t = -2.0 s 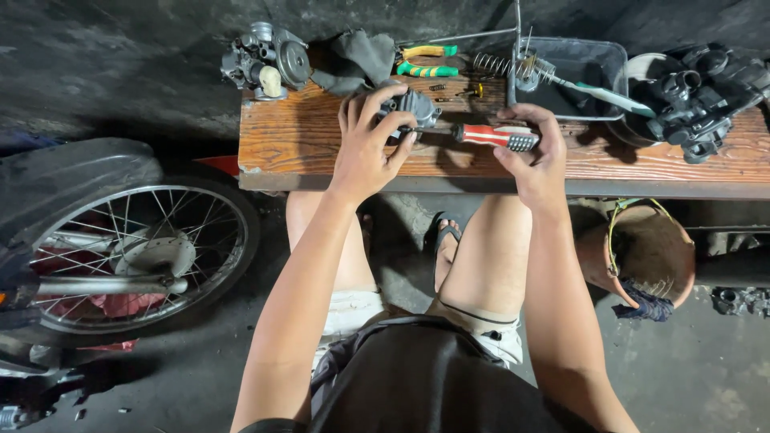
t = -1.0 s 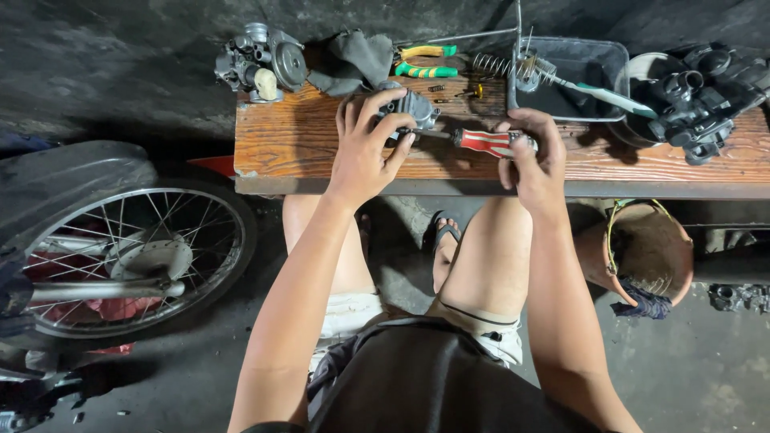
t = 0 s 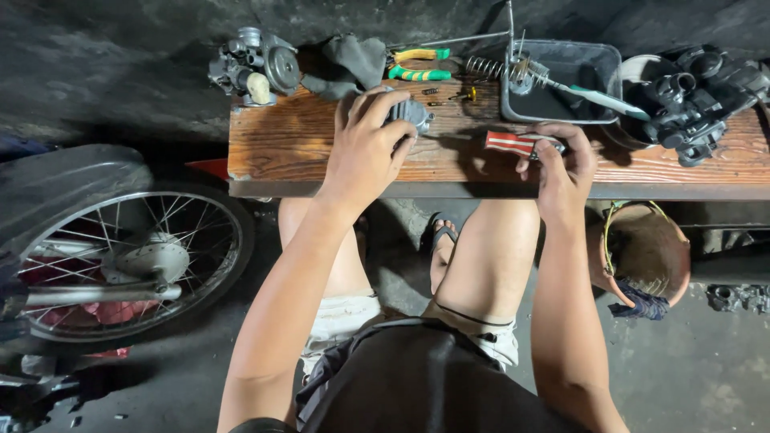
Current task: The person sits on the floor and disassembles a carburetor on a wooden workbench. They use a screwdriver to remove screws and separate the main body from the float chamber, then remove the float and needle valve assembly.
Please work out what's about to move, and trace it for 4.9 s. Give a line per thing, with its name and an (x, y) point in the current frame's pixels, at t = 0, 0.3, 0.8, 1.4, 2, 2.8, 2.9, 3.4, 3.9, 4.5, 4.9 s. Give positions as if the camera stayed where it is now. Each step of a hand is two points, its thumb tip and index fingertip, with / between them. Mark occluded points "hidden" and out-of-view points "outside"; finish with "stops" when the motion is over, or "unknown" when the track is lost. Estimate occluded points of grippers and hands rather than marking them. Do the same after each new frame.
grey carburetor body with orange floats: (395, 115) (396, 117) (394, 123) (377, 130) (377, 130) (391, 145) (390, 147) (383, 144) (395, 141) stops
flag-pattern screwdriver: (515, 143) (513, 147) (511, 149) (514, 151) (513, 151) (509, 148) (510, 153) (512, 151) (502, 134) (499, 142) (500, 141)
grey metal float bowl: (415, 115) (413, 114) (411, 118) (408, 118) (408, 118) (417, 145) (416, 146) (409, 143) (423, 144) stops
left hand: (414, 137)/(412, 134) (420, 135)/(416, 134) (415, 141)/(416, 122) (398, 171)/(409, 161) (447, 131)/(448, 113) (411, 174)/(409, 133) (409, 166)/(407, 124) (400, 162)/(388, 133) (415, 173)/(421, 108) (416, 177)/(419, 119) (415, 178)/(419, 120)
right hand: (545, 140)/(542, 129) (539, 142)/(535, 136) (536, 147)/(536, 140) (540, 147)/(536, 140) (538, 150)/(536, 143) (532, 147)/(533, 139) (521, 153)/(532, 140) (519, 154)/(537, 140) (517, 135)/(529, 125) (512, 144)/(525, 132) (512, 143)/(524, 131)

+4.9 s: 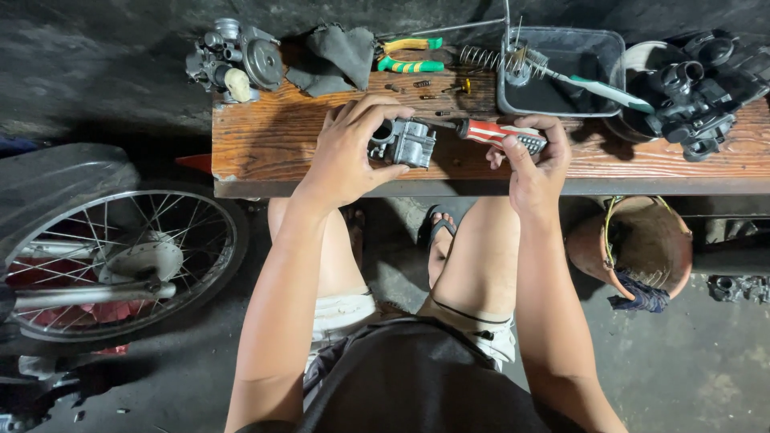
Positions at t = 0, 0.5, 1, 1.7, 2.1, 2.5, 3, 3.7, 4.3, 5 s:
right hand: (509, 137)/(521, 124) (505, 142)/(518, 130) (521, 137)/(520, 123) (507, 147)/(519, 123) (508, 143)/(530, 117) (511, 147)/(524, 125) (504, 146)/(532, 111) (500, 150)/(529, 113) (501, 156)/(539, 113) (536, 141)/(545, 108)

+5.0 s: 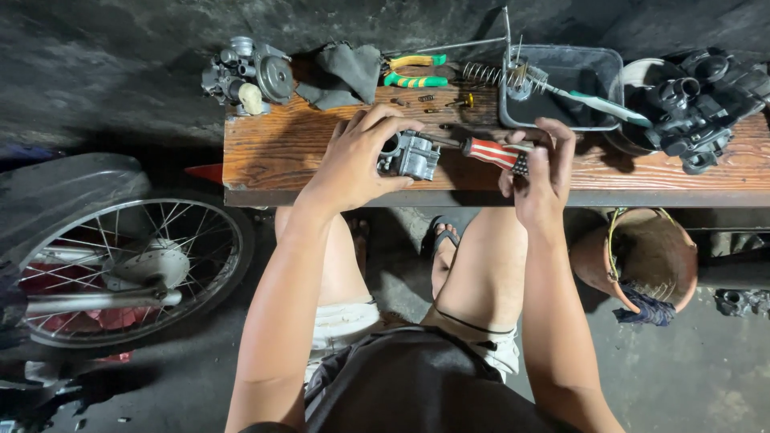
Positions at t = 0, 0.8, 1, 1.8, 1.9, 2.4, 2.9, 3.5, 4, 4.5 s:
flag-pattern screwdriver: (496, 154) (498, 152) (499, 152) (501, 155) (500, 153) (500, 153) (501, 150) (522, 153) (514, 156) (521, 156)
left hand: (412, 187)/(419, 130) (411, 187)/(418, 130) (411, 188)/(418, 130) (411, 186)/(418, 130) (412, 186)/(418, 129) (412, 188)/(420, 130) (407, 180)/(420, 130) (407, 180)/(420, 130) (409, 178)/(418, 118) (403, 178)/(414, 109)
right hand: (539, 152)/(547, 120) (518, 159)/(538, 128) (497, 165)/(541, 125) (500, 170)/(543, 127) (507, 163)/(542, 126) (509, 160)/(532, 134) (512, 165)/(533, 130) (538, 165)/(550, 146) (522, 171)/(527, 153) (425, 146)/(429, 133)

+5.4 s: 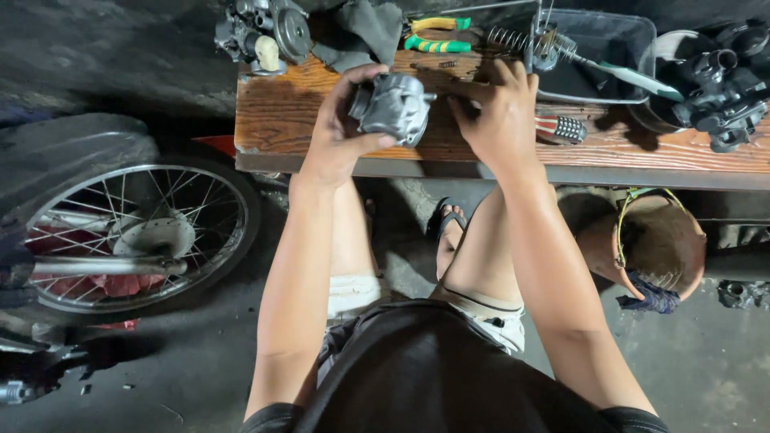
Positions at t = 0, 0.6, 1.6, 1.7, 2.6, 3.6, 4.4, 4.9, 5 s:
grey carburetor body with orange floats: (379, 106) (388, 108) (380, 101) (378, 99) (383, 103) (429, 84) (433, 94) (426, 100) (425, 101)
grey metal float bowl: (404, 108) (428, 105) (544, 82) (537, 84) (591, 31) (581, 66) (560, 77) stops
left hand: (395, 145)/(383, 72) (426, 154)/(402, 76) (410, 139)/(379, 68) (409, 136)/(377, 67) (410, 132)/(380, 70) (448, 120)/(424, 44) (463, 130)/(434, 62) (454, 143)/(429, 72) (454, 141)/(428, 72)
right hand: (456, 98)/(453, 86) (444, 134)/(447, 76) (584, 98)/(547, 47) (578, 98)/(538, 48) (621, 5)/outside (576, 74)/(599, 35) (474, 104)/(479, 80) (469, 106)/(467, 88) (469, 108)/(466, 84)

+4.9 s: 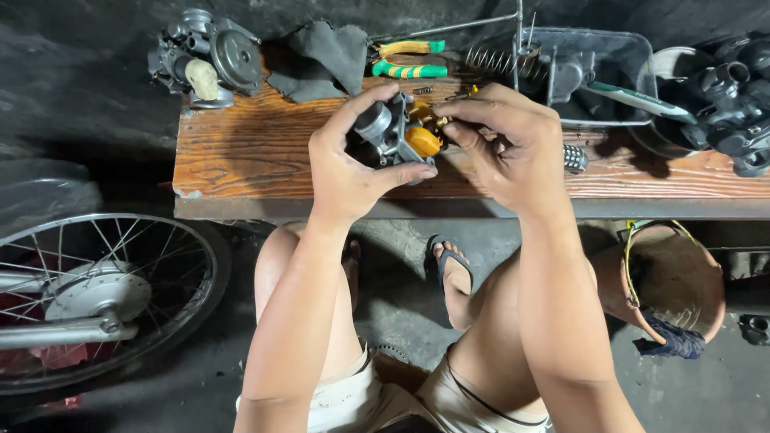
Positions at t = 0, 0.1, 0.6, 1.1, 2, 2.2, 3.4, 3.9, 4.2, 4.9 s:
brass carburetor jet: (442, 121) (440, 121) (442, 125) (443, 123) (441, 128) (445, 127) (441, 120) (473, 97) hidden hidden
left hand: (433, 178)/(396, 94) (433, 176)/(394, 95) (435, 178)/(401, 100) (434, 175)/(400, 100) (434, 180)/(406, 102) stops
right hand: (448, 133)/(443, 112) (448, 136)/(442, 107) (452, 135)/(453, 109) (448, 133)/(453, 112) (449, 134)/(455, 122) (460, 139)/(448, 112) (450, 137)/(450, 112) (491, 108)/(492, 91) (483, 119)/(484, 97) (439, 138)/(442, 125)

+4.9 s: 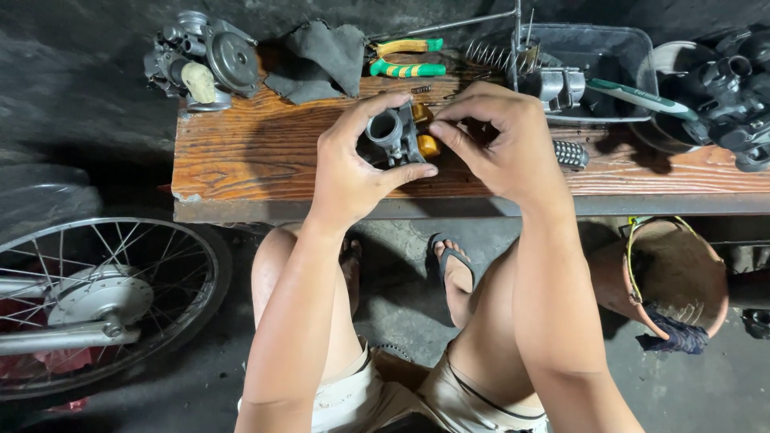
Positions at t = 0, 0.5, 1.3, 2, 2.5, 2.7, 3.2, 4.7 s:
grey carburetor body with orange floats: (397, 132) (396, 133) (395, 133) (396, 134) (396, 135) (395, 133) (393, 129) (331, 113)
thin brass carburetor jet: (426, 124) (425, 123) (426, 125) (426, 124) (428, 129) (423, 122) (460, 92) (455, 98)
left hand: (434, 177)/(405, 99) (432, 179)/(402, 100) (432, 178)/(403, 99) (432, 178)/(403, 101) (431, 179)/(404, 101) (432, 179)/(403, 100) (429, 171)/(392, 96) (352, 121)/(299, 85)
right hand: (436, 132)/(439, 119) (434, 132)/(438, 115) (437, 130)/(442, 120) (437, 130)/(439, 118) (444, 138)/(439, 120) (442, 136)/(439, 118) (482, 94)/(484, 87) (495, 166)/(492, 151)

